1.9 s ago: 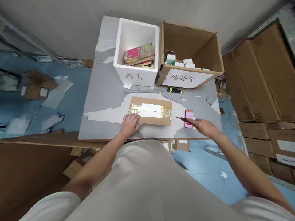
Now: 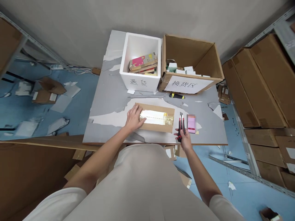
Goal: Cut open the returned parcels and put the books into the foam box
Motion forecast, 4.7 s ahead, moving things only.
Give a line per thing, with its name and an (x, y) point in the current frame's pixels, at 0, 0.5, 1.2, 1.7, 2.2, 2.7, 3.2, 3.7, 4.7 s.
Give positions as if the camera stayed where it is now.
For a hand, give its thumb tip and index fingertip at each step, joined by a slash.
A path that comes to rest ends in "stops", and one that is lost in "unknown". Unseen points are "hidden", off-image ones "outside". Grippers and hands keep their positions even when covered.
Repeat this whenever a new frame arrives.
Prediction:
taped cardboard parcel with white label: (156, 117) (151, 114) (155, 116) (153, 117) (153, 118) (154, 119) (154, 122) stops
red and black utility knife: (181, 126) (176, 110) (175, 119) (178, 128) (178, 116) (177, 123) (183, 123) (185, 127) (184, 132)
left hand: (145, 118)/(142, 107) (132, 114)/(131, 113) (143, 110)/(141, 103) (140, 103)/(140, 101) (138, 132)/(131, 117) (150, 134)/(152, 123) (150, 137)/(153, 124) stops
right hand: (181, 130)/(180, 130) (175, 113)/(175, 112) (174, 123)/(173, 121) (175, 131)/(175, 128) (178, 122)/(179, 117) (182, 126)/(178, 122) (195, 126)/(187, 123) (188, 133)/(188, 125) (186, 138)/(184, 129)

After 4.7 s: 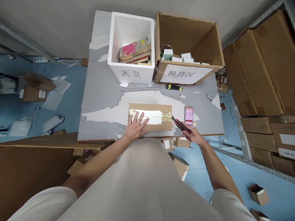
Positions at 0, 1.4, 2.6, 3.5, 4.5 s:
taped cardboard parcel with white label: (150, 117) (150, 119) (137, 109) stops
red and black utility knife: (181, 126) (184, 128) (161, 135) stops
left hand: (147, 131)/(149, 119) (145, 130)/(145, 118) (129, 121)/(130, 111) (122, 121)/(118, 103) (136, 115)/(135, 113)
right hand: (183, 131)/(181, 122) (186, 126)/(184, 124) (155, 108)/(155, 99) (155, 119)/(156, 106) (143, 112)/(143, 112)

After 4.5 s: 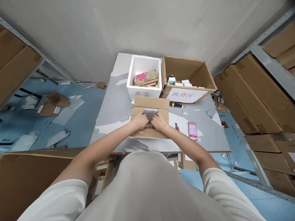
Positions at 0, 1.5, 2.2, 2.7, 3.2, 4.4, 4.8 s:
taped cardboard parcel with white label: (150, 120) (150, 122) (151, 125) (148, 128) stops
white foam wrapping sheet: (151, 114) (148, 116) (154, 105) (154, 96) (146, 96) hidden (102, 130)
green children's picture book: hidden hidden (154, 108) (154, 99) (147, 99) (165, 104) (157, 113)
left hand: (148, 126)/(146, 125) (138, 136)/(134, 118) (136, 121)/(125, 107) (139, 98)/(137, 103) (126, 95)/(130, 95) unknown
right hand: (153, 124)/(153, 125) (164, 115)/(162, 116) (173, 101)/(171, 100) (183, 84)/(182, 81) (167, 106)/(165, 100) (187, 100)/(190, 95) (171, 94)/(168, 85)

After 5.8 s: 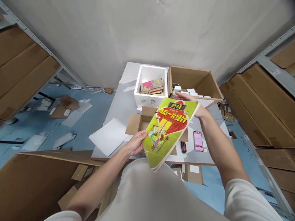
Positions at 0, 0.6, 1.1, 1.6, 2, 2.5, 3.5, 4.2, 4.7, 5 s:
taped cardboard parcel with white label: (147, 123) (147, 123) (147, 123) (147, 123) (147, 123) (147, 123) (147, 123) (147, 123) (177, 141) outside
white foam wrapping sheet: (110, 136) (110, 136) (110, 136) (110, 136) (110, 136) (110, 136) (110, 136) (117, 131) (146, 135) (204, 179)
green children's picture book: (169, 130) (160, 113) (166, 119) (154, 125) (158, 122) (154, 114) (153, 82) stops
left hand: (150, 133)/(152, 134) (141, 133)/(141, 130) (143, 132)/(144, 130) (143, 131)/(152, 132) (139, 134)/(142, 132) (134, 124)/(135, 121) (134, 145)/(133, 137) (128, 136)/(128, 137) (153, 150)/(153, 144) (196, 200)/(204, 184)
right hand: (181, 106)/(175, 96) (178, 99)/(176, 98) (185, 95)/(181, 89) (172, 100)/(172, 101) (174, 97)/(173, 101) (170, 89)/(167, 88) (195, 98)/(196, 93) (177, 150)/(179, 143) (191, 167)/(196, 161) outside

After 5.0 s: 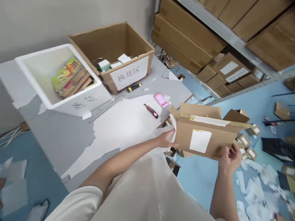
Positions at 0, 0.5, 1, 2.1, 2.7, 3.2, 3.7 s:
taped cardboard parcel with white label: (205, 132) (184, 146) hidden hidden hidden hidden hidden
red and black utility knife: (151, 110) (151, 110) (148, 112) (133, 159) stops
left hand: (176, 145)/(176, 129) (159, 127)/(159, 121) (105, 153)/(101, 151) outside outside (118, 212)/(113, 217) outside
right hand: (223, 147)/(230, 143) (186, 133)/(185, 130) (145, 117)/(141, 112) outside (108, 218)/(108, 216) (108, 219)/outside (115, 215)/(110, 217)

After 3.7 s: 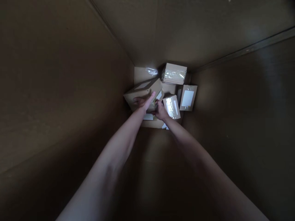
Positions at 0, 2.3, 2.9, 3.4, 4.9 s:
long cardboard parcel with yellowish tape: (144, 95) (154, 121) (168, 149) hidden hidden
left hand: (153, 97)/(142, 96) (139, 125)/(136, 121) (145, 154)/(141, 137) unknown
right hand: (152, 113)/(154, 102) (173, 128)/(171, 123) (203, 173)/(195, 147) unknown

